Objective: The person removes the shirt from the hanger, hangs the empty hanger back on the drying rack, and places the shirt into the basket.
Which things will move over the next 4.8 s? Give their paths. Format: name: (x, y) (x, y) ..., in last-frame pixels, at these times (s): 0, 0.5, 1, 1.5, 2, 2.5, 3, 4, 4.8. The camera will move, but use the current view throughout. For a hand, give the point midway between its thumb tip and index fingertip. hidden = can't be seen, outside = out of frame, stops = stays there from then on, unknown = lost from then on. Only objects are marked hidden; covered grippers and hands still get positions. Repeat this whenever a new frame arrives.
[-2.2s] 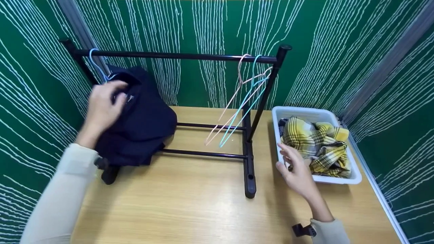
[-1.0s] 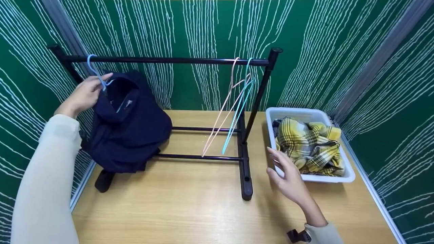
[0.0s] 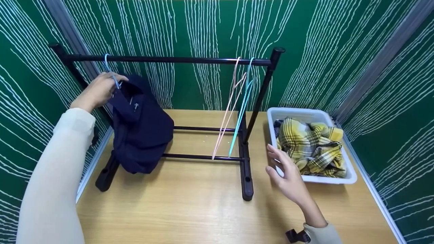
navy blue shirt: (141, 127) (146, 131) (151, 130) (154, 127) (158, 117) (167, 123) (188, 129) (199, 134) (203, 136)
blue clothes hanger: (120, 91) (131, 90) (140, 93) (139, 92) (144, 80) (156, 87) (171, 98) (192, 112) (201, 115)
left hand: (130, 82) (137, 85) (145, 84) (140, 85) (143, 72) (154, 77) (169, 88) (168, 105) (168, 112)
right hand: (277, 155) (278, 156) (280, 157) (282, 156) (288, 152) (290, 133) (239, 114) (240, 124) (249, 126)

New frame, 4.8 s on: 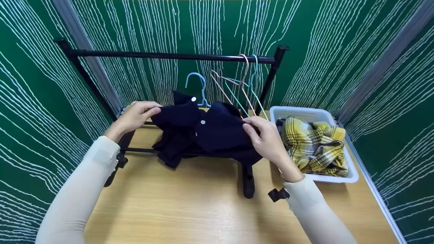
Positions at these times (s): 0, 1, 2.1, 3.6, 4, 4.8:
blue clothes hanger: (204, 111) (213, 108) (205, 110) (190, 103) stops
left hand: (171, 108) (176, 101) (205, 98) (194, 97) (192, 93) (193, 93)
right hand: (251, 123) (254, 125) (249, 122) (259, 130) (262, 132) (253, 141)

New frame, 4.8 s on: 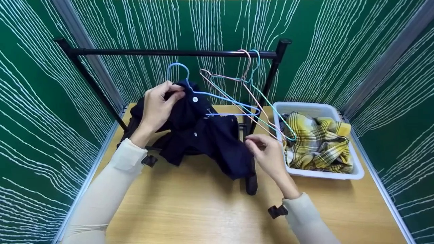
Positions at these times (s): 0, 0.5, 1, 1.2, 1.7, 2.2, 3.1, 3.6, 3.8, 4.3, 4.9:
navy blue shirt: (199, 134) (199, 137) (200, 139) (200, 139) (200, 139) (200, 139) (198, 140) (198, 143) (197, 143) (199, 147) (202, 153)
blue clothes hanger: (192, 100) (196, 105) (200, 108) (202, 109) (204, 109) (214, 108) (235, 107) (243, 105) (247, 105) (253, 104) (245, 97)
left hand: (193, 90) (198, 96) (200, 98) (202, 100) (202, 100) (199, 100) (191, 98) (186, 103) (184, 104) (178, 112) (191, 138)
right hand: (255, 138) (251, 104) (226, 102) (223, 104) (226, 105) (235, 103) (257, 98) (267, 97) (271, 96) (281, 95) (272, 91)

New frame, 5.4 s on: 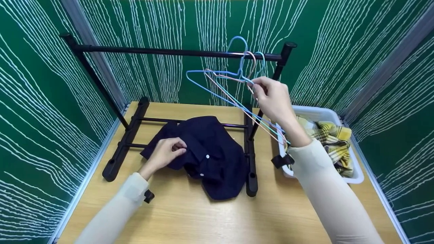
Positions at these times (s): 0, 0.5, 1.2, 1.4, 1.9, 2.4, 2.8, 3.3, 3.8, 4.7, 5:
blue clothes hanger: (237, 89) (232, 88) (233, 89) (233, 90) (232, 89) (231, 91) stops
left hand: (195, 148) (192, 148) (191, 127) (182, 88) (182, 49) (182, 51) (181, 51) (182, 52) (182, 50) (185, 123) (188, 134)
right hand: (261, 84) (253, 82) (254, 84) (254, 84) (254, 84) (252, 86) (250, 91) (251, 93) (257, 108) (258, 160) (239, 163)

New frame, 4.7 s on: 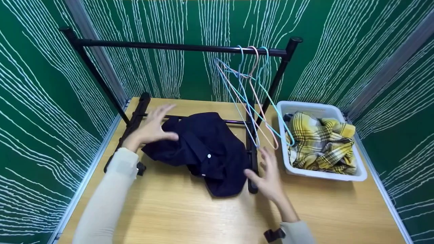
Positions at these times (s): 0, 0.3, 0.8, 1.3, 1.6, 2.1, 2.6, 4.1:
navy blue shirt: (204, 150) (205, 150) (206, 151) (208, 152) (211, 152) (238, 172) (290, 176) (327, 123)
left hand: (187, 119) (190, 130) (205, 144) (208, 142) (211, 139) (240, 156) (285, 165) (328, 127)
right hand: (260, 157) (241, 159) (229, 154) (225, 153) (229, 151) (261, 164) (311, 169) (347, 117)

